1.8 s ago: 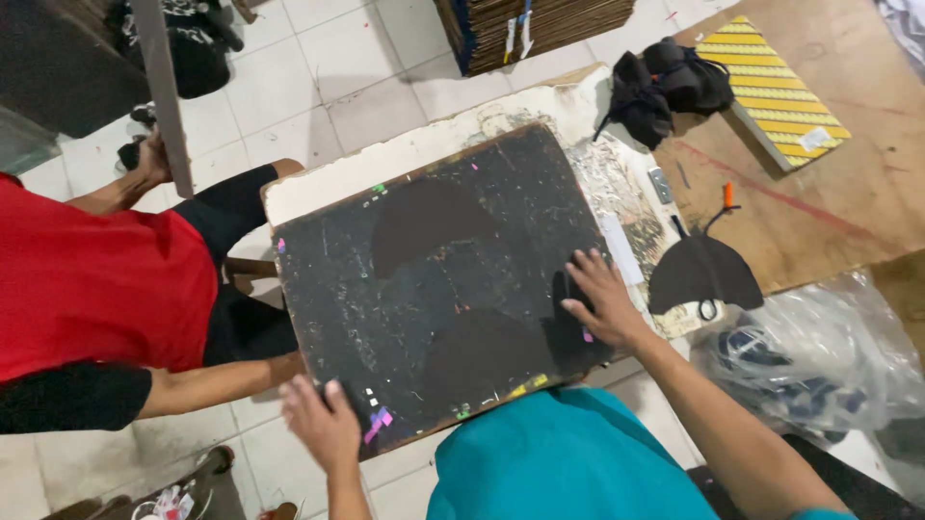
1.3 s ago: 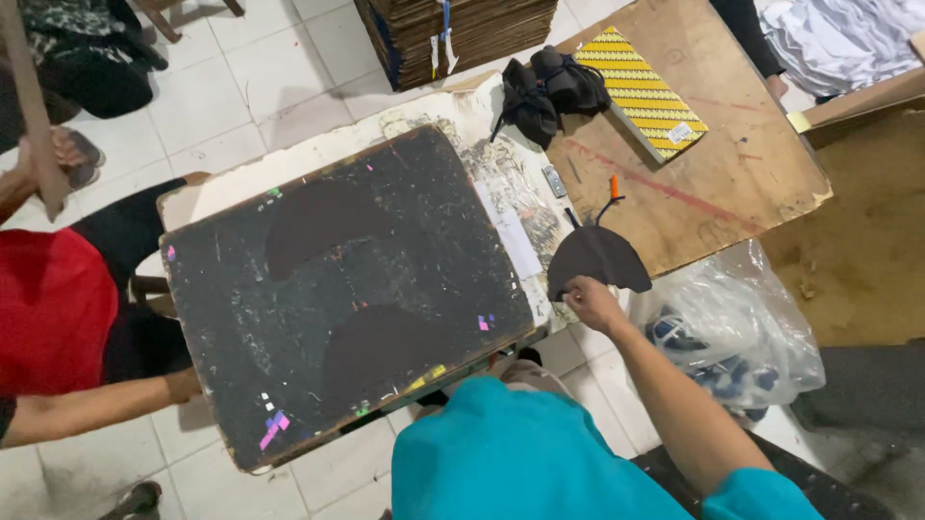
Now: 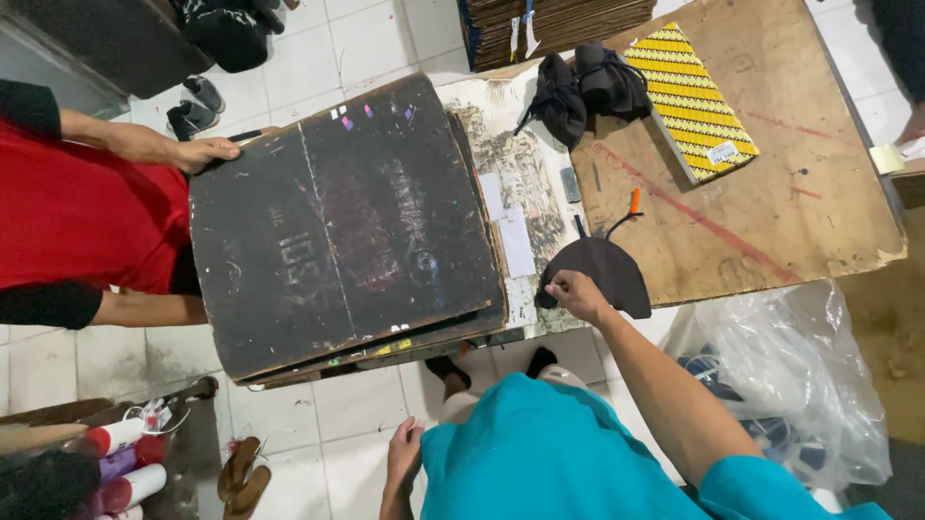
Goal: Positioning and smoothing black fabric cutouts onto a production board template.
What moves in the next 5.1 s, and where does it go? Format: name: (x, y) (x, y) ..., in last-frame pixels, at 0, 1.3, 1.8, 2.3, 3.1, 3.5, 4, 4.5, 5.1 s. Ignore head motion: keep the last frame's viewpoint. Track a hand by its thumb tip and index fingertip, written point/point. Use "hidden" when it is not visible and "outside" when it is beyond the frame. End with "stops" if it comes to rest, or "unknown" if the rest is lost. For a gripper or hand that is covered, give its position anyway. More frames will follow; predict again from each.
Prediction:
black semicircular fabric cutout: (597, 274) (406, 325) (341, 325) (342, 258) (355, 293) (360, 307) stops
left hand: (420, 422)/(413, 419) (338, 355)/(378, 330) (308, 351)/(331, 339) (289, 272)/(293, 267) (287, 331)/(293, 340) (289, 347)/(293, 354) (299, 341)/(294, 337) (292, 328)/(270, 298) (240, 325)/(221, 319)
right hand: (547, 285)/(556, 293) (417, 312)/(418, 317) (345, 304)/(348, 314) (381, 255)/(388, 255) (399, 308)/(409, 315) (406, 323)/(416, 328) (401, 327)/(410, 320) (394, 319)/(412, 279) (460, 293)/(497, 276)

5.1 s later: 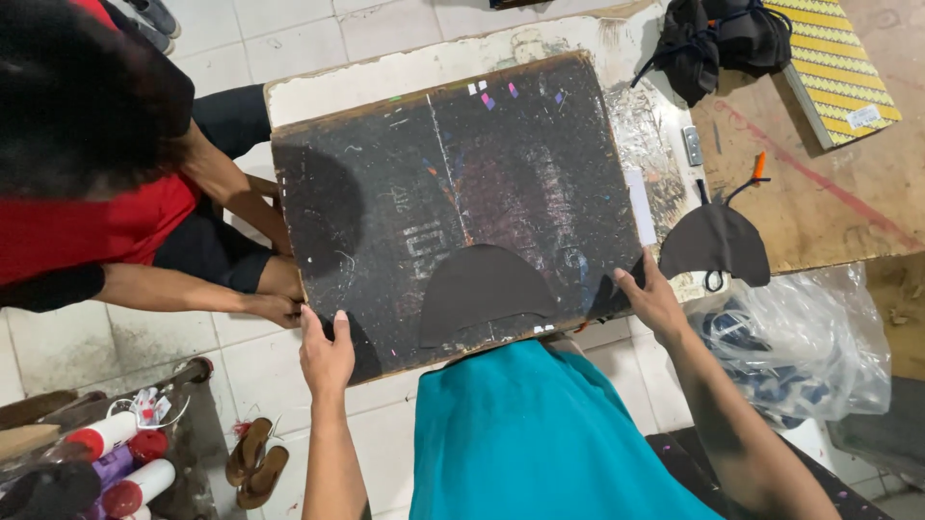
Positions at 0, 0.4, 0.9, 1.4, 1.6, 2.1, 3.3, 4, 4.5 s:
black semicircular fabric cutout: (715, 243) (715, 243) (715, 243) (715, 243) (716, 239) (718, 240) (728, 261) (523, 330) (471, 234)
left hand: (340, 314)/(304, 307) (360, 338)/(298, 352) (381, 356)/(392, 358) (497, 382)/(482, 385) (544, 375)/(525, 373) (574, 362)/(554, 353) (644, 293)/(652, 275) (495, 338)/(509, 307) (415, 232)/(424, 221)
right hand: (614, 271)/(640, 249) (617, 328)/(629, 250) (616, 319)/(625, 255) (724, 254)/(720, 243) (693, 279)/(695, 263) (681, 269)/(685, 267) (809, 266)/(785, 251) (587, 234)/(528, 257) (524, 215)/(524, 221)

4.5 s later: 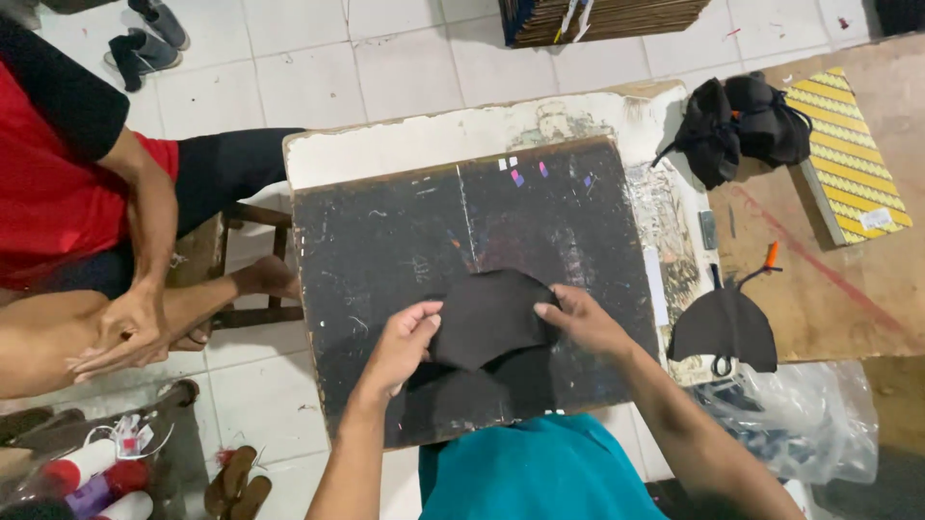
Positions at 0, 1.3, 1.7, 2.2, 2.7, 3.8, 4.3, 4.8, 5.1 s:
black semicircular fabric cutout: (491, 315) (483, 222) (463, 199) (467, 207) stops
left hand: (437, 317)/(445, 302) (424, 228)/(424, 226) (416, 228)/(413, 226) (407, 243)/(408, 250) (407, 245)/(407, 254) (460, 265)/(429, 225) (445, 266)/(403, 230) (390, 352)/(345, 327) (405, 395)/(369, 368)
right hand: (547, 303)/(546, 306) (535, 194)/(536, 203) (523, 211)/(525, 184) (538, 233)/(537, 227) (535, 237)/(536, 229) (503, 260)/(511, 213) (431, 218)/(418, 174) (544, 283)/(546, 237) (654, 330)/(666, 296)

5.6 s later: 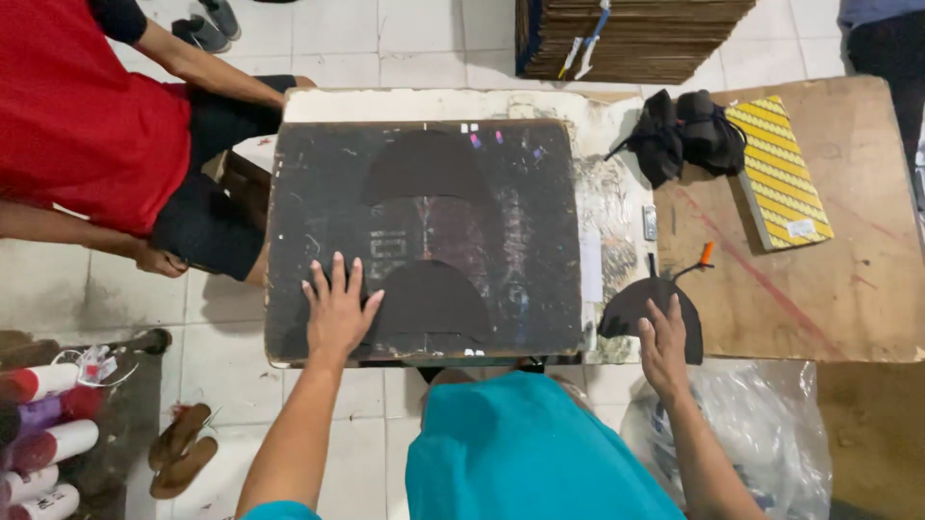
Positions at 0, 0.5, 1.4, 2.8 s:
black semicircular fabric cutout: (646, 306) (646, 306) (658, 313) (661, 336)
left hand: (382, 299)/(357, 267) (307, 361)/(273, 384) (449, 462)/(449, 477) (486, 404)/(495, 376)
right hand: (645, 327)/(649, 305) (715, 350)/(714, 339) (610, 318)/(621, 330) (726, 383)/(699, 366)

